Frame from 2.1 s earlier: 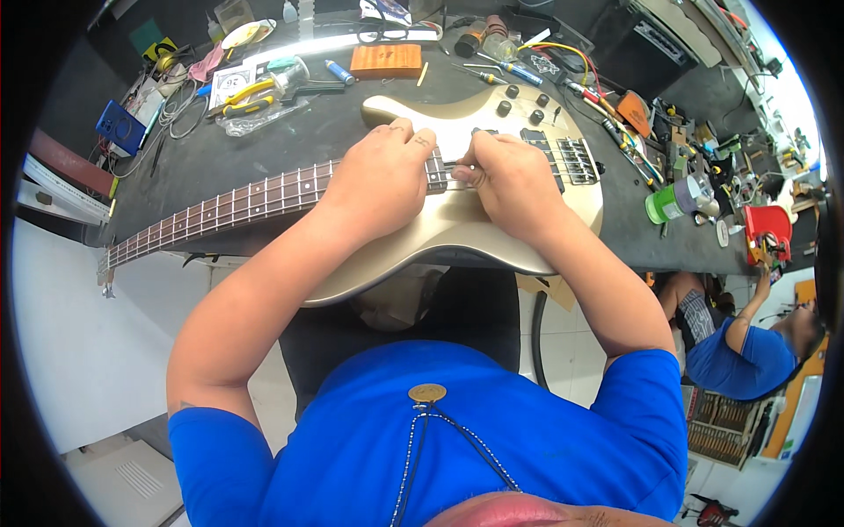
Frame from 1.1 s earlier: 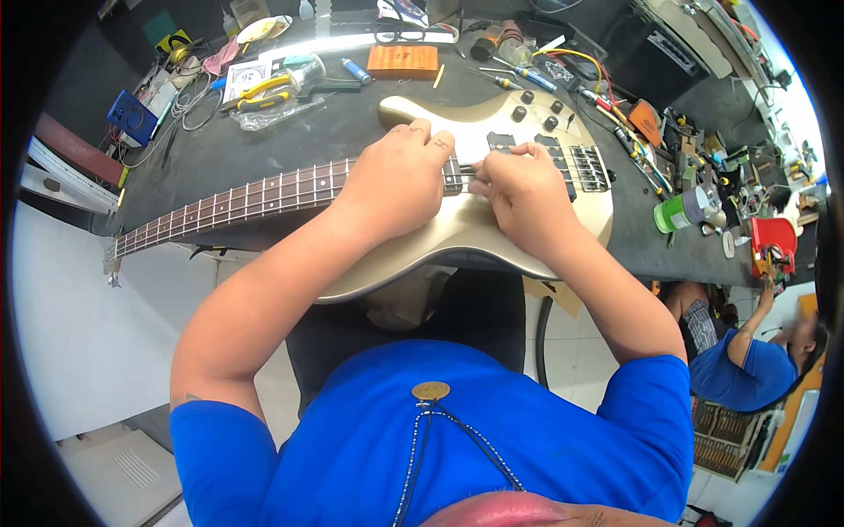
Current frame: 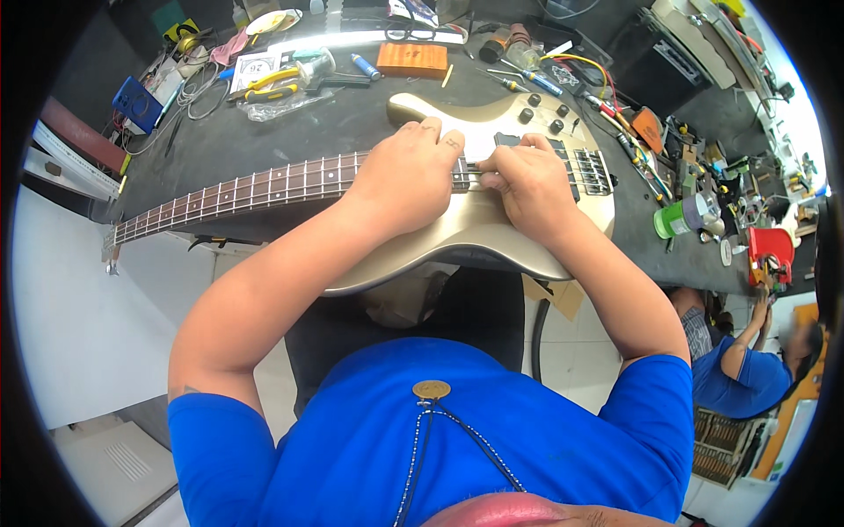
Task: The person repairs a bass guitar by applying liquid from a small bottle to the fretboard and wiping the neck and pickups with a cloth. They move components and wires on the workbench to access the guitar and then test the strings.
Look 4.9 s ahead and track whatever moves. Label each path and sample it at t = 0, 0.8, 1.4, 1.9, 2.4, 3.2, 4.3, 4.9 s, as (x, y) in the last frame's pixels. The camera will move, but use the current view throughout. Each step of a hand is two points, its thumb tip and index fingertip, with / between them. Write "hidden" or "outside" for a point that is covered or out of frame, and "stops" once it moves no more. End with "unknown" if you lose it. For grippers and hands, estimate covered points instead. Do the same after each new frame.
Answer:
small metal hex key: (479, 170) (477, 166) (476, 162) (489, 167) (471, 161) (477, 130) hidden (463, 132)
left hand: (438, 164)/(446, 145) (437, 162)/(446, 143) (436, 162)/(446, 144) (448, 164)/(457, 143) (435, 162)/(442, 145) (430, 159)/(435, 148) (437, 147)/(435, 140) (436, 152)/(434, 143)
right hand: (481, 176)/(496, 175) (481, 168)/(497, 171) (478, 154)/(496, 156) (497, 170)/(497, 165) (478, 160)/(486, 159) (473, 138)/(477, 128) (469, 136)/(473, 126) (467, 139)/(473, 134)

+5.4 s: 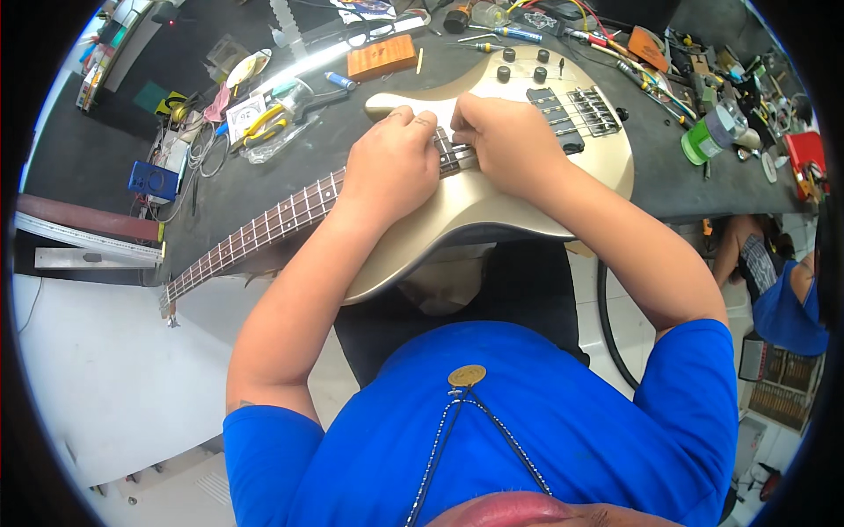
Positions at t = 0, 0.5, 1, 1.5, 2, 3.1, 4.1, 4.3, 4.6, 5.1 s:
small metal hex key: (455, 140) (461, 143) (465, 104) (453, 111) (463, 104) (471, 104) (473, 127) (475, 141) (475, 146) (475, 150)
left hand: (427, 139)/(427, 133) (428, 142)/(428, 135) (429, 140)/(429, 134) (431, 142)/(430, 136) (434, 141)/(434, 136) (449, 144)/(449, 125) (436, 144)/(439, 127) (437, 146)/(438, 130) stops
right hand: (468, 132)/(469, 124) (470, 135)/(468, 127) (457, 113)/(462, 103) (456, 118)/(463, 107) (464, 110)/(476, 108) (471, 101)/(481, 97) (474, 125)/(478, 116) (479, 135)/(481, 128) (486, 148)/(481, 139) (487, 153)/(479, 145)

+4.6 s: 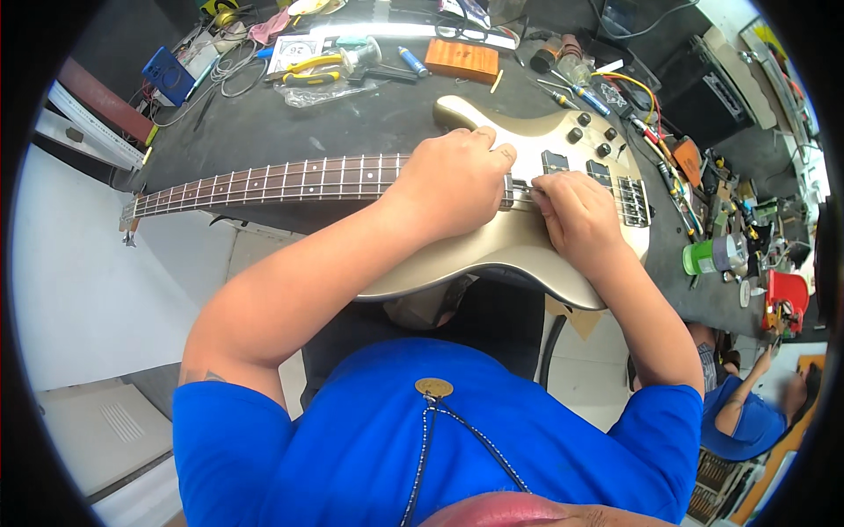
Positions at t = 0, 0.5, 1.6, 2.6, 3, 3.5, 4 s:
small metal hex key: (529, 191) (528, 194) (531, 152) (523, 148) (526, 148) (528, 183) (521, 186)
right hand: (536, 197)/(539, 188) (537, 202)/(536, 193) (525, 153)/(532, 146) (522, 151)/(534, 145) (523, 150)/(535, 150) (532, 187)/(546, 184) (526, 184)/(537, 177)

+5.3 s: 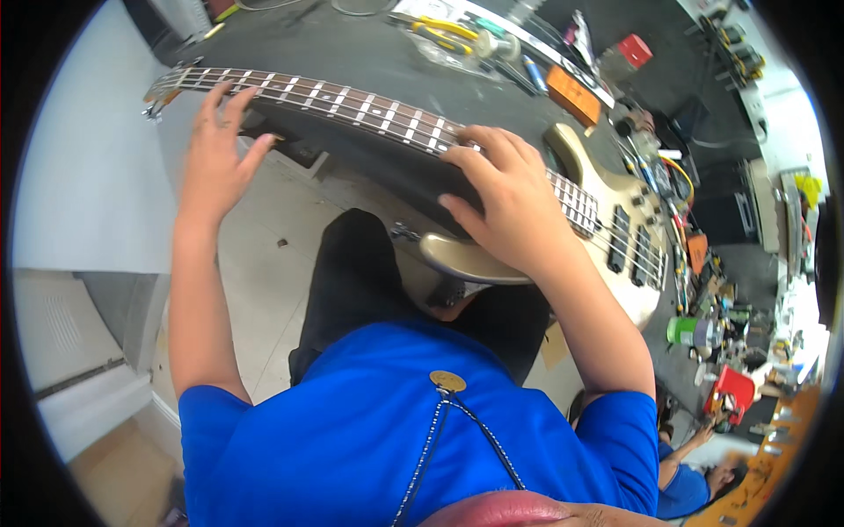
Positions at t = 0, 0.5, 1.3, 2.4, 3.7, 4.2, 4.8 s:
small metal hex key: (600, 225) hidden hidden (590, 219) (594, 193) hidden hidden
left hand: (260, 132)/(249, 87) (236, 142)/(240, 82) (229, 156)/(245, 92) (485, 164)/(514, 142) (549, 182)/(553, 177) (555, 185)/(558, 173) (566, 187)/(561, 173)
right hand: (456, 197)/(456, 161) (464, 183)/(456, 156) (464, 187)/(456, 157) (607, 230)/(605, 224) (601, 202)/(604, 198) (596, 201)/(600, 195) (602, 225)/(607, 221)

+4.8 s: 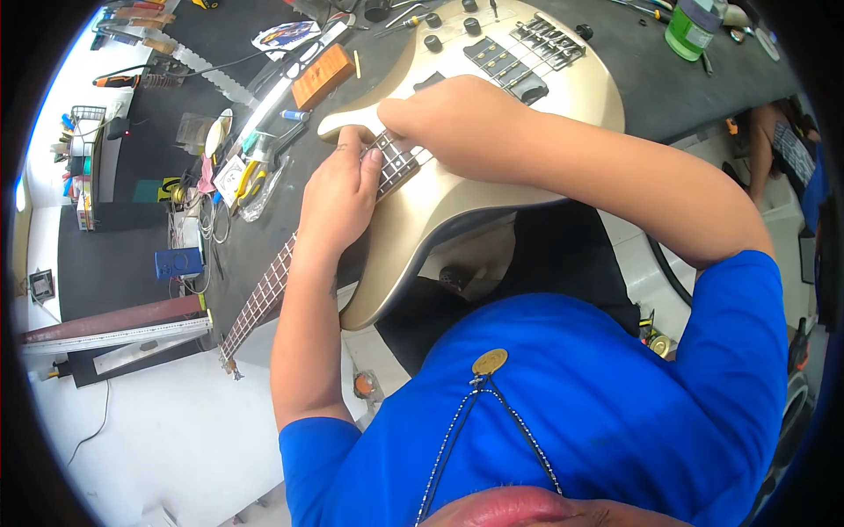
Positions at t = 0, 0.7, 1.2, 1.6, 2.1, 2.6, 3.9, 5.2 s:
small metal hex key: hidden (407, 134) (411, 140) (407, 139) (396, 109) (391, 101) (430, 130) hidden
left hand: (374, 151)/(367, 143) (374, 150)/(368, 139) (376, 151)/(370, 138) (376, 152)/(368, 140) (378, 151)/(369, 139) (377, 152)/(369, 141) (336, 209)/(318, 186) (282, 353)/(243, 331)
right hand: (419, 131)/(409, 128) (413, 127)/(415, 117) (427, 141)/(413, 132) (420, 133)/(404, 124) (402, 117)/(384, 105) (394, 104)/(384, 91) (434, 140)/(417, 115) (339, 255)/(303, 262)

